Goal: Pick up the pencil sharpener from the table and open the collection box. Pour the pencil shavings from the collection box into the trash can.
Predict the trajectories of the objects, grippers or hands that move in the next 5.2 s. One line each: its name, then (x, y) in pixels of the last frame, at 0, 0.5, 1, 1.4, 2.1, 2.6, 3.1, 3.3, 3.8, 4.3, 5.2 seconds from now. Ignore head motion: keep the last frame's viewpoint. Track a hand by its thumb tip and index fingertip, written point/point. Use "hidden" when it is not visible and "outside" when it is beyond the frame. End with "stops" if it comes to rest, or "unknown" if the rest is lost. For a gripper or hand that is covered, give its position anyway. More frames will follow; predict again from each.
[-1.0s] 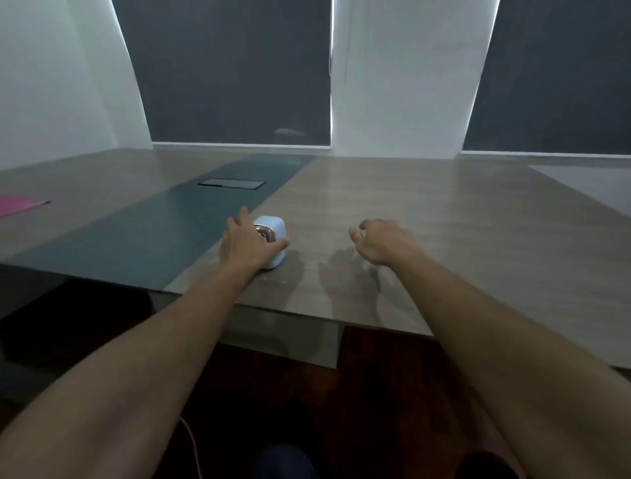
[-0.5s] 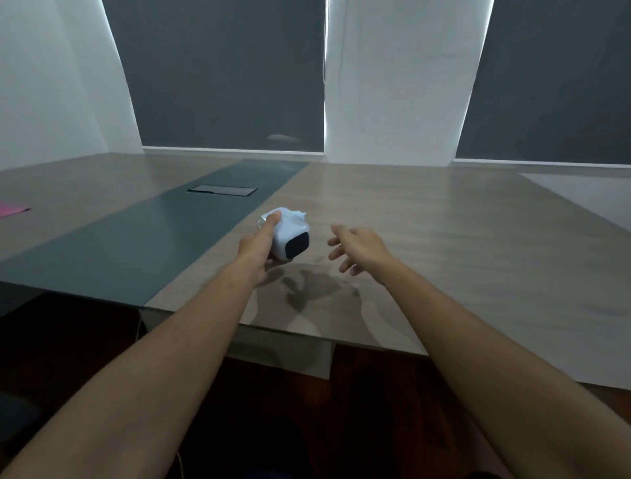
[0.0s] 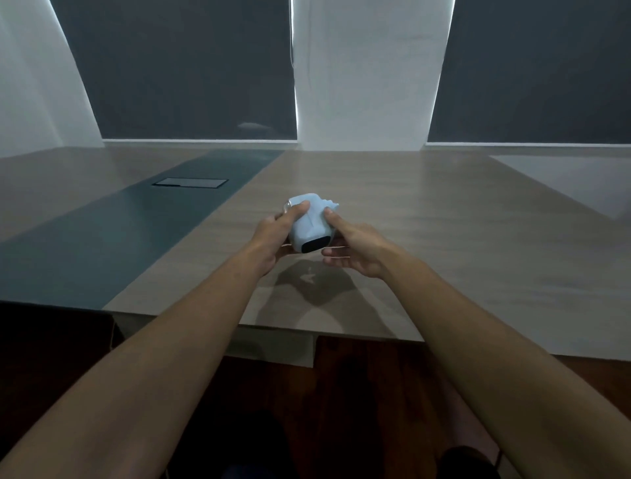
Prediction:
light blue pencil sharpener: (310, 223) (338, 217) (338, 233) (335, 242) (353, 272) stops
translucent blue shavings collection box: hidden (357, 225) (386, 236) (407, 241) outside outside outside outside outside outside outside
left hand: (309, 206)/(307, 214) (335, 206)/(331, 208) (345, 235)/(319, 216) (350, 232)/(315, 212) outside outside outside outside outside outside outside
right hand: (323, 212)/(319, 235) (351, 211)/(350, 229) (396, 234)/(402, 231) (417, 247)/(424, 237) outside outside outside outside outside outside outside

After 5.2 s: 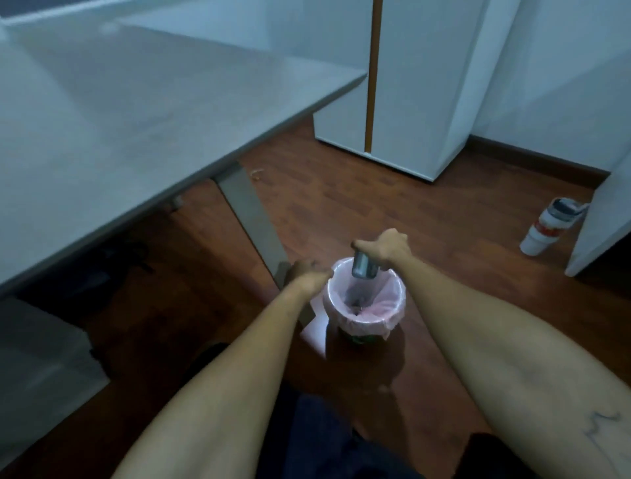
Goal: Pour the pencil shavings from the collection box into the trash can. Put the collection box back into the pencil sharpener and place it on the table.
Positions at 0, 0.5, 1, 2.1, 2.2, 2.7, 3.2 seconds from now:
translucent blue shavings collection box: (365, 264) (327, 148) outside outside outside hidden hidden
left hand: (334, 272)/(320, 263) (261, 151)/(245, 147) outside outside outside outside unknown
right hand: (348, 242)/(373, 257) (304, 99)/(341, 126) outside outside outside outside outside

